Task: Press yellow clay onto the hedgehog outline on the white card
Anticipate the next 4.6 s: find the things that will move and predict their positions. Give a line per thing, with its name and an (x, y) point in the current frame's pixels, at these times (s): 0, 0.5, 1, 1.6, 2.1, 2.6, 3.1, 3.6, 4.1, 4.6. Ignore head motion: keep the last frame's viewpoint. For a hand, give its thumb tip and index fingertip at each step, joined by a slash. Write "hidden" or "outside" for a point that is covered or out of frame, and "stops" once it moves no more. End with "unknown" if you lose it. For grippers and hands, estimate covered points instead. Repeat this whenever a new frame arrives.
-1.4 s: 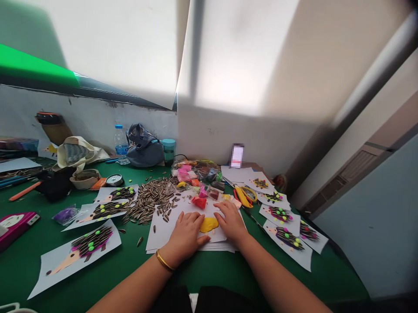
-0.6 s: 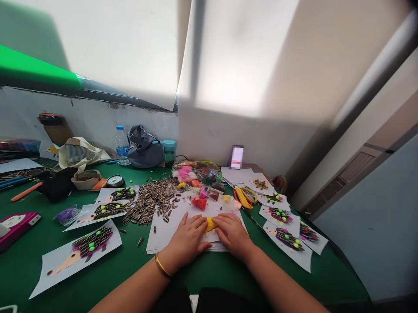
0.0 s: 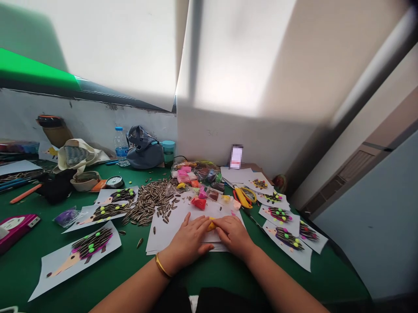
yellow clay piece: (211, 225) (205, 225) stops
left hand: (212, 245)/(215, 222) (203, 234)/(202, 215) (205, 234)/(203, 218) (205, 234)/(203, 218) (202, 233)/(201, 211) stops
right hand: (218, 230)/(210, 224) (211, 237)/(206, 225) (209, 232)/(205, 217) (211, 226)/(203, 219) (208, 229)/(198, 221) (207, 231)/(198, 225) (206, 231)/(196, 223) (209, 227)/(200, 219) (211, 228)/(201, 221) (210, 231)/(200, 224)

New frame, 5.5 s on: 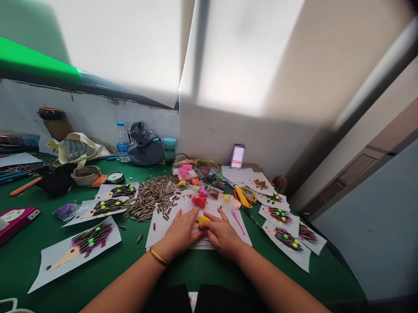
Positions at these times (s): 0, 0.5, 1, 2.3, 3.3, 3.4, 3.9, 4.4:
left hand: (203, 232)/(202, 211) (197, 225)/(199, 211) (202, 230)/(210, 224) (207, 230)/(214, 214) (191, 220)/(199, 208) (190, 220)/(199, 208) (190, 220)/(200, 207) (194, 221)/(201, 209)
right hand: (211, 233)/(200, 230) (214, 225)/(205, 221) (219, 230)/(210, 226) (221, 224)/(213, 214) (203, 238)/(197, 221) (203, 234)/(198, 218) (205, 227)/(200, 213) (207, 224)/(203, 210)

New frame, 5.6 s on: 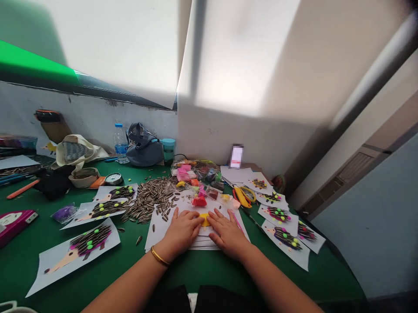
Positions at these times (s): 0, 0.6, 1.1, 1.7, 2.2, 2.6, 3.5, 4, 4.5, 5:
left hand: (200, 225)/(206, 221) (204, 229)/(210, 220) (211, 237)/(215, 221) (210, 237)/(215, 222) (210, 235)/(216, 220) (208, 233)/(212, 219) (212, 236)/(214, 221) (212, 236)/(214, 221) (212, 237)/(215, 224) (206, 226)/(209, 218)

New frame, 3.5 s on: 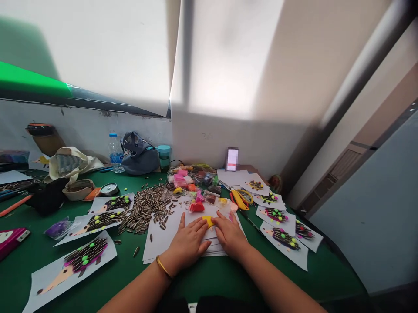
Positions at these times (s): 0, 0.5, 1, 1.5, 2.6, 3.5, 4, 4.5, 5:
left hand: (211, 243)/(212, 226) (211, 242)/(212, 226) (211, 244)/(213, 230) (204, 233)/(207, 224) (200, 240)/(199, 219) (201, 242)/(200, 225) (202, 240)/(203, 224) (203, 239)/(208, 227) (201, 239)/(206, 232)
right hand: (218, 228)/(211, 221) (218, 227)/(212, 214) (216, 230)/(209, 217) (222, 227)/(213, 220) (226, 233)/(217, 234) (214, 239)/(204, 233) (213, 236)/(204, 226) (214, 232)/(207, 223) (213, 236)/(205, 223)

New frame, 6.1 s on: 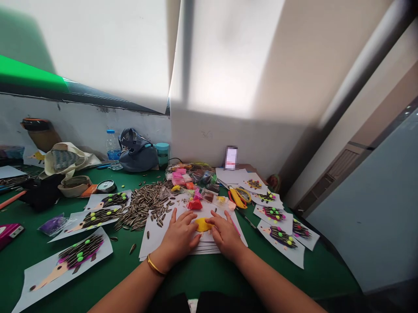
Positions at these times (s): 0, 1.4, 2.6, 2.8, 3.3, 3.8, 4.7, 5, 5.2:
left hand: (199, 235)/(200, 230) (201, 236)/(205, 220) (192, 228)/(201, 215) (192, 228)/(202, 214) (193, 230)/(202, 214) (198, 239)/(202, 213) (197, 236)/(210, 223) stops
right hand: (213, 229)/(206, 224) (214, 228)/(207, 223) (212, 230)/(205, 217) (211, 230)/(205, 217) (213, 229)/(206, 213) (218, 226)/(211, 213) (217, 231)/(207, 223) (218, 230)/(208, 219) (217, 231)/(207, 219)

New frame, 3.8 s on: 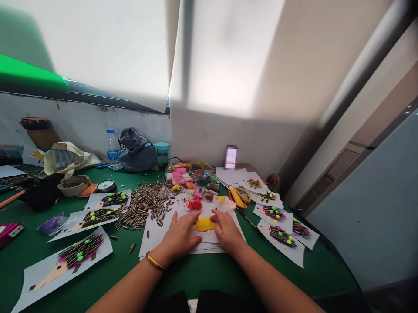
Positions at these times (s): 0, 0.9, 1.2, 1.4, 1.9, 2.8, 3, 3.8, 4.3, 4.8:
left hand: (198, 239)/(201, 213) (197, 235)/(210, 222) (196, 236)/(212, 222) (198, 237)/(213, 223) (193, 229)/(201, 212) (197, 241)/(201, 213) (197, 240)/(201, 212) (197, 240)/(202, 214) (198, 239)/(205, 217) (198, 240)/(204, 217)
right hand: (218, 226)/(211, 212) (217, 231)/(207, 223) (218, 230)/(208, 219) (217, 230)/(207, 219) (216, 233)/(204, 226) (215, 233)/(204, 220) (212, 235)/(202, 222) (218, 224)/(211, 211) (217, 227)/(208, 217) (219, 226)/(210, 220)

